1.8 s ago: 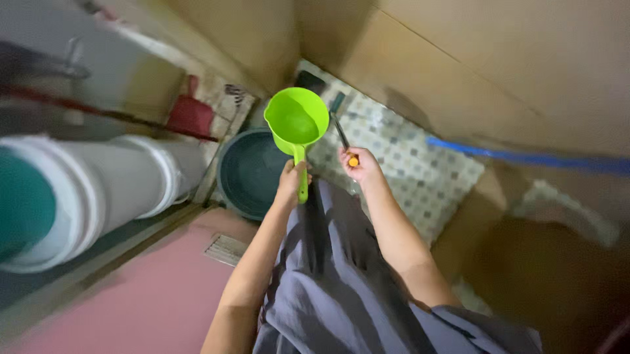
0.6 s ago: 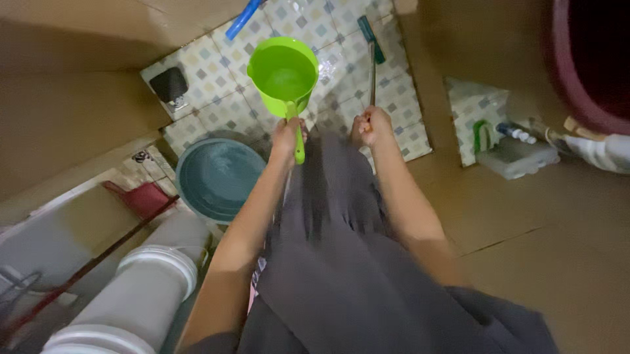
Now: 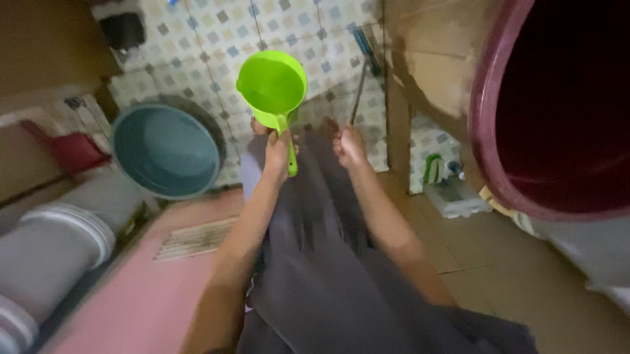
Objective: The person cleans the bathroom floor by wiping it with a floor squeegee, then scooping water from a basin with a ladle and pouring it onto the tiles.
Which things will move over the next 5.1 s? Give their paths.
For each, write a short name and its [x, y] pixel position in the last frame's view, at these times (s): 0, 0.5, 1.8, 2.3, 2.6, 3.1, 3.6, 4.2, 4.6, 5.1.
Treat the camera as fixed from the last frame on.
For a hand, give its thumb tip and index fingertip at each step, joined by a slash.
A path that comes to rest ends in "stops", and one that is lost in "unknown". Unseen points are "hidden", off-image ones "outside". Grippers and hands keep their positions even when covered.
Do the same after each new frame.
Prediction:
green plastic ladle: [273, 92] [277, 93] [282, 89] [271, 93] [271, 86] [272, 78] [266, 74] [266, 54] [270, 35] [273, 45]
long-handled floor squeegee: [359, 90] [364, 71] [372, 42] [370, 8] [367, 30] [358, 33] [358, 47] [358, 34] [355, 45] [351, 34]
left hand: [287, 130]/[290, 131] [293, 130]/[295, 129] [295, 130]/[299, 129] [284, 130]/[289, 132] [286, 124]/[291, 125] [287, 119]/[293, 122] [283, 115]/[289, 119] [281, 100]/[286, 106] [283, 88]/[287, 94] [285, 95]/[289, 97]
right hand: [344, 127]/[342, 132] [377, 124]/[379, 116] [367, 58]/[368, 56] [366, 16]/[366, 22] [356, 35]/[350, 33] [342, 31]/[338, 35] [339, 42]/[333, 40] [340, 36]/[337, 37] [337, 41]/[331, 45] [335, 45]/[333, 49]

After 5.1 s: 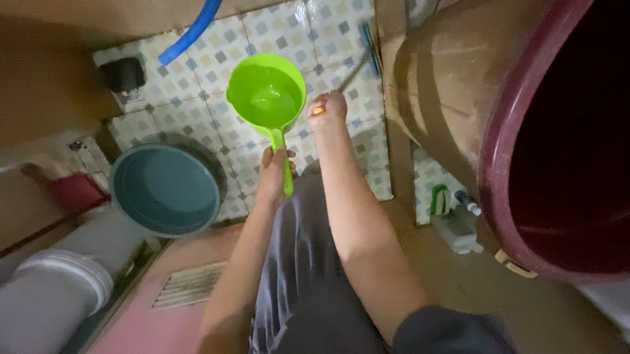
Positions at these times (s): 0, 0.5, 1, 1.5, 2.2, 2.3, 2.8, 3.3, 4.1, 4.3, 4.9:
green plastic ladle: [268, 99] [258, 111] [263, 134] [257, 150] [276, 125] [276, 121] [281, 135] [292, 138] [313, 135] [308, 140] [282, 136]
long-handled floor squeegee: [348, 79] [345, 76] [352, 118] [369, 96] [368, 87] [367, 105] [372, 121] [377, 127] [379, 128] [373, 105] [371, 81]
left hand: [282, 149]/[286, 149] [275, 158]/[279, 161] [281, 178]/[285, 179] [276, 189]/[282, 188] [292, 169]/[297, 174] [292, 165]/[299, 169] [296, 174]/[301, 176] [308, 180]/[311, 183] [321, 180]/[324, 184] [317, 186]/[322, 189] [298, 179]/[302, 180]
right hand: [332, 90]/[331, 94] [338, 105]/[336, 114] [375, 163]/[375, 164] [387, 146]/[385, 138] [388, 145]/[387, 147] [390, 166]/[391, 158] [391, 175]/[396, 169] [397, 188]/[398, 178] [395, 192]/[396, 180] [392, 158]/[392, 148] [389, 132]/[383, 128]

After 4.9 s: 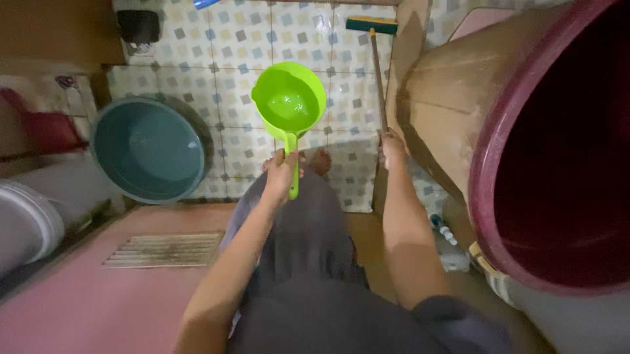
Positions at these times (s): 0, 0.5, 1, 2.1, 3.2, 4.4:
green plastic ladle: [289, 105] [295, 93] [300, 82] [236, 91] [158, 140] [56, 130]
long-handled floor squeegee: [379, 84] [377, 75] [372, 69] [338, 80] [209, 94] [45, 54]
left hand: [295, 150]/[298, 153] [300, 139]/[303, 143] [303, 129]/[309, 131] [254, 136]/[261, 135] [189, 168]/[196, 163] [92, 138]/[99, 132]
right hand: [386, 135]/[380, 131] [383, 126]/[378, 127] [381, 118]/[376, 119] [353, 135]/[347, 138] [186, 86]/[190, 89] outside

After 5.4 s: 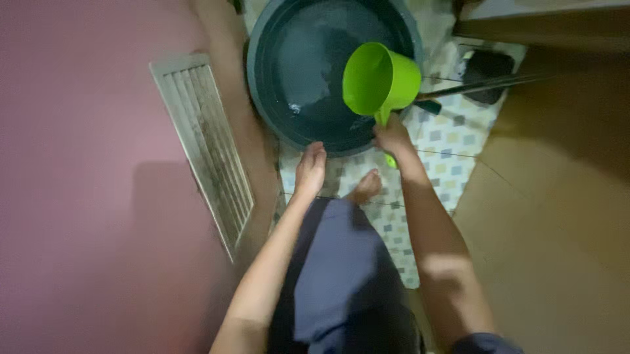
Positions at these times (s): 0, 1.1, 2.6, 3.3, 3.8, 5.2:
green plastic ladle: [381, 85] [364, 102] outside outside outside outside
left hand: [321, 150]/[319, 143] [318, 158]/[317, 152] outside outside outside outside
right hand: [377, 125]/[384, 116] [356, 151]/[363, 137] outside outside outside outside

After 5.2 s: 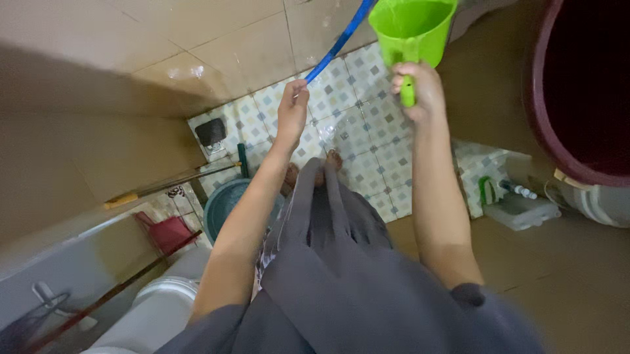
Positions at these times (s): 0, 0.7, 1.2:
green plastic ladle: [411, 34] [430, 56] [408, 102]
left hand: [305, 92]/[305, 83] [347, 75]/[349, 67] [361, 62]/[364, 58]
right hand: [399, 66]/[403, 63] [427, 61]/[426, 62] [407, 108]/[402, 107]

